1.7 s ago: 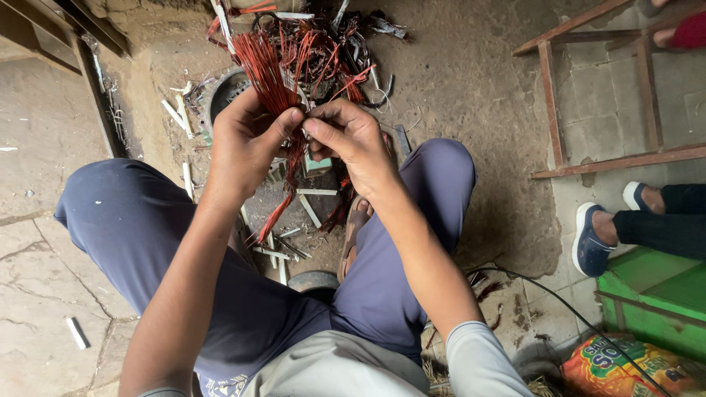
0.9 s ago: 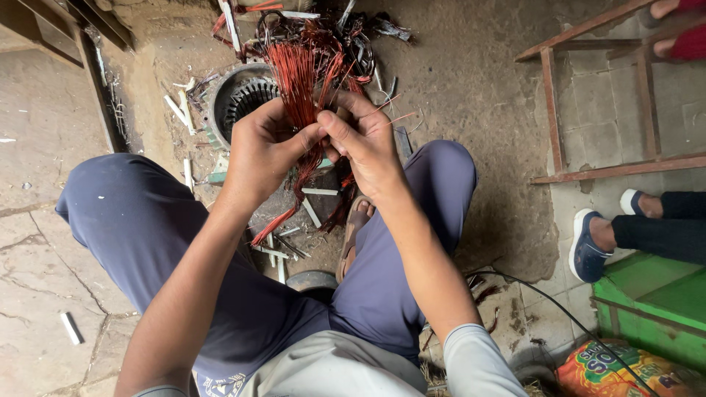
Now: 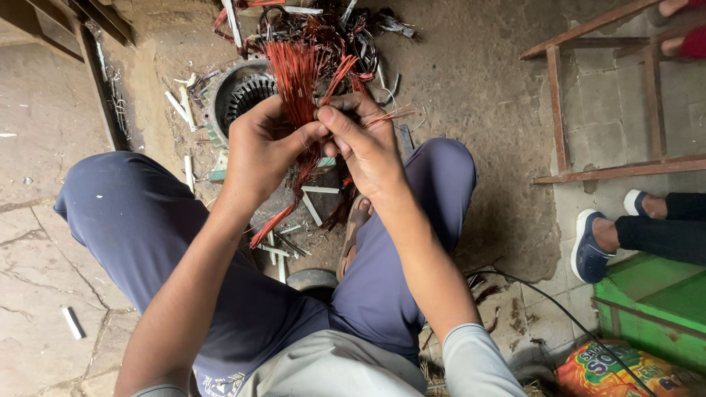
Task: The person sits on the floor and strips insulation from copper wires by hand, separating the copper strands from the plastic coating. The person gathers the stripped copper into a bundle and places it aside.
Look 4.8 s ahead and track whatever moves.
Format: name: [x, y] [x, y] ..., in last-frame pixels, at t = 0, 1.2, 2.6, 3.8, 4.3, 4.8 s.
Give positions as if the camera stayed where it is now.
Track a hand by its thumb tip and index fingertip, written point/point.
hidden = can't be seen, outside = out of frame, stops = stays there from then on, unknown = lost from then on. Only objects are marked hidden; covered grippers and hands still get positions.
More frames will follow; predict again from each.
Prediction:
right hand: [331, 114]/[330, 107] [335, 104]/[335, 101] [336, 106]/[339, 100] [347, 94]/[339, 89] [327, 106]/[327, 86] [339, 104]/[335, 82]

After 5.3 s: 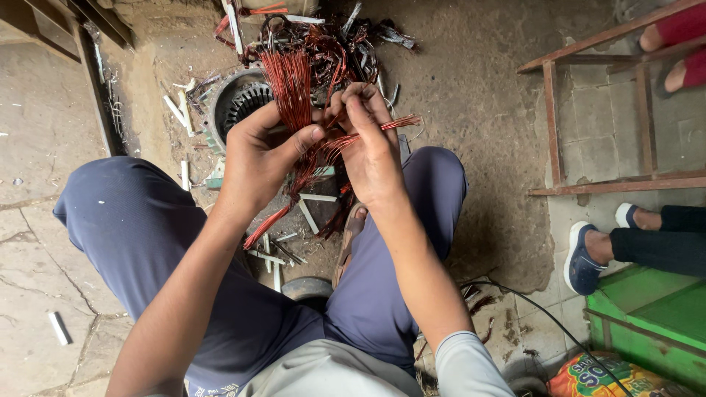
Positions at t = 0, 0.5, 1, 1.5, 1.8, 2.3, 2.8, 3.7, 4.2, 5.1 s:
right hand: [355, 105]/[350, 97] [339, 116]/[339, 104] [348, 107]/[352, 94] [366, 100]/[364, 94] [352, 103]/[352, 90] [369, 96]/[361, 81] [339, 116]/[339, 99] [363, 97]/[354, 96] [333, 117]/[331, 103] [361, 99]/[355, 93]

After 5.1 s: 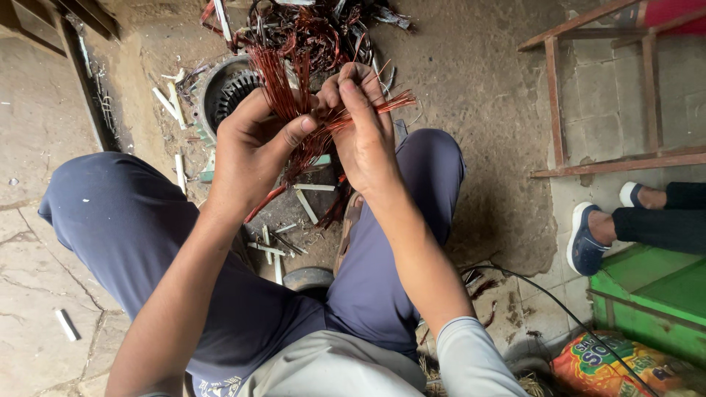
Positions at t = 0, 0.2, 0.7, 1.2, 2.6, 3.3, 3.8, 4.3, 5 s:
bundle of copper wires: [300, 116] [295, 111] [283, 110] [281, 108] [283, 111] [290, 115] [287, 114] stops
left hand: [313, 123]/[311, 102] [306, 119]/[303, 95] [303, 118]/[295, 100] [296, 114]/[289, 97] [301, 113]/[292, 96] [306, 118]/[295, 101] [305, 121]/[297, 103] [298, 121]/[293, 106] [297, 119]/[290, 112]
right hand: [348, 84]/[341, 78] [354, 80]/[346, 76] [333, 89]/[321, 57] [321, 94]/[318, 75] [332, 92]/[335, 83] [342, 80]/[331, 67] [323, 88]/[319, 82] [325, 93]/[313, 75] [317, 94]/[311, 72]

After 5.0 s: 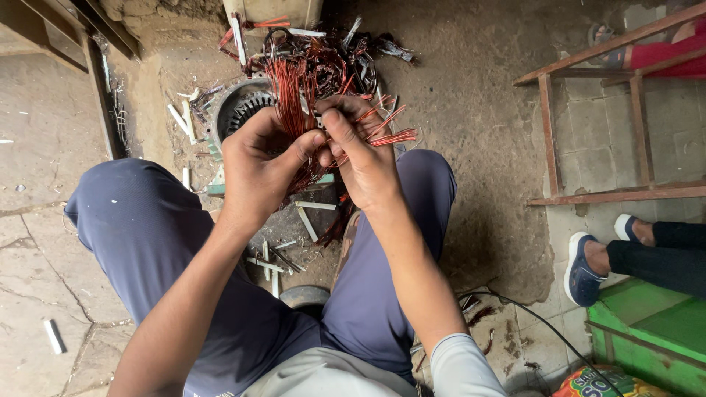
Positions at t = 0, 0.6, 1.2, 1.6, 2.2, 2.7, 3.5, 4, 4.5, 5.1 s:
bundle of copper wires: [302, 132] [302, 132] [305, 136] [303, 132] [301, 133] [301, 136] [310, 137] [311, 137] [313, 136] [318, 139]
left hand: [316, 137]/[310, 130] [318, 135]/[314, 120] [320, 137]/[315, 112] [316, 133]/[313, 112] [319, 136]/[315, 117] [320, 137]/[314, 129] [321, 140]/[313, 125] [323, 144]/[321, 126] stops
right hand: [335, 116]/[330, 97] [353, 103]/[336, 94] [341, 110]/[339, 107] [354, 101]/[353, 86] [348, 110]/[343, 99] [341, 118]/[345, 107] [359, 109]/[356, 97] [356, 110]/[353, 101] [351, 108]/[348, 103] [334, 123]/[336, 114]

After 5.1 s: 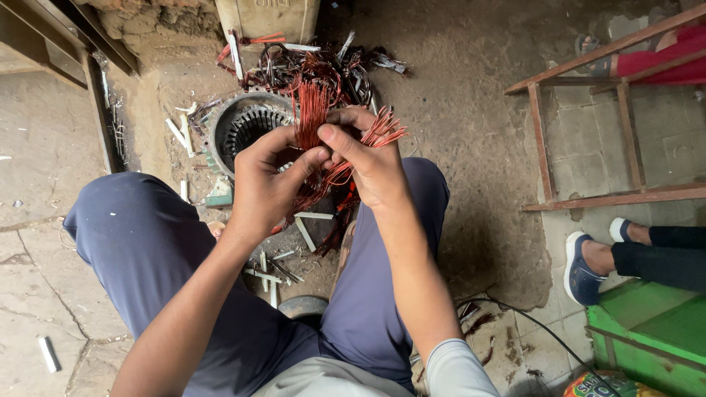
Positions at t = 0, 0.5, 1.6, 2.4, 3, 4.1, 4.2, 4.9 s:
left hand: [320, 154]/[319, 139] [318, 150]/[316, 138] [316, 146]/[312, 136] [321, 154]/[315, 145] [314, 148]/[312, 137] [305, 140]/[304, 123] [306, 139]/[304, 123] [317, 151]/[314, 138]
right hand: [330, 132]/[331, 124] [343, 124]/[338, 114] [345, 125]/[342, 116] [330, 139]/[328, 126] [334, 133]/[330, 117] [347, 124]/[343, 117] [349, 120]/[343, 113] [335, 133]/[330, 108]

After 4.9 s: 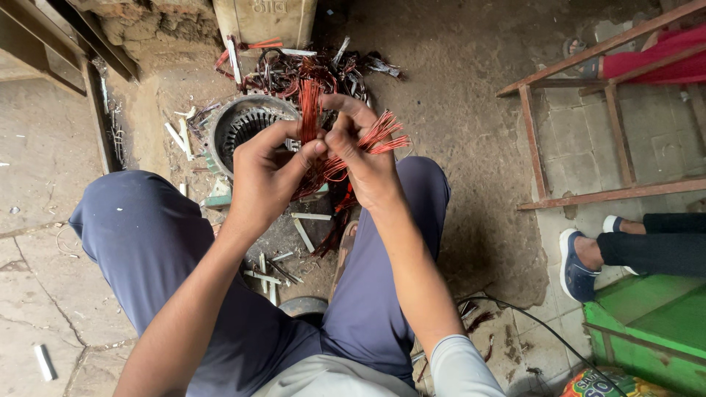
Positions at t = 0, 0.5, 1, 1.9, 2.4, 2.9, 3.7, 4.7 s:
left hand: [319, 146]/[316, 134] [315, 147]/[313, 133] [313, 147]/[310, 136] [316, 144]/[317, 125] [304, 138]/[302, 125] [315, 144]/[312, 131] [320, 148]/[312, 138] [321, 150]/[319, 134]
right hand: [336, 128]/[331, 105] [337, 125]/[335, 114] [329, 134]/[326, 126] [348, 120]/[339, 112] [320, 143]/[324, 125] [340, 135]/[335, 125] [337, 131]/[335, 120] [345, 129]/[335, 107]

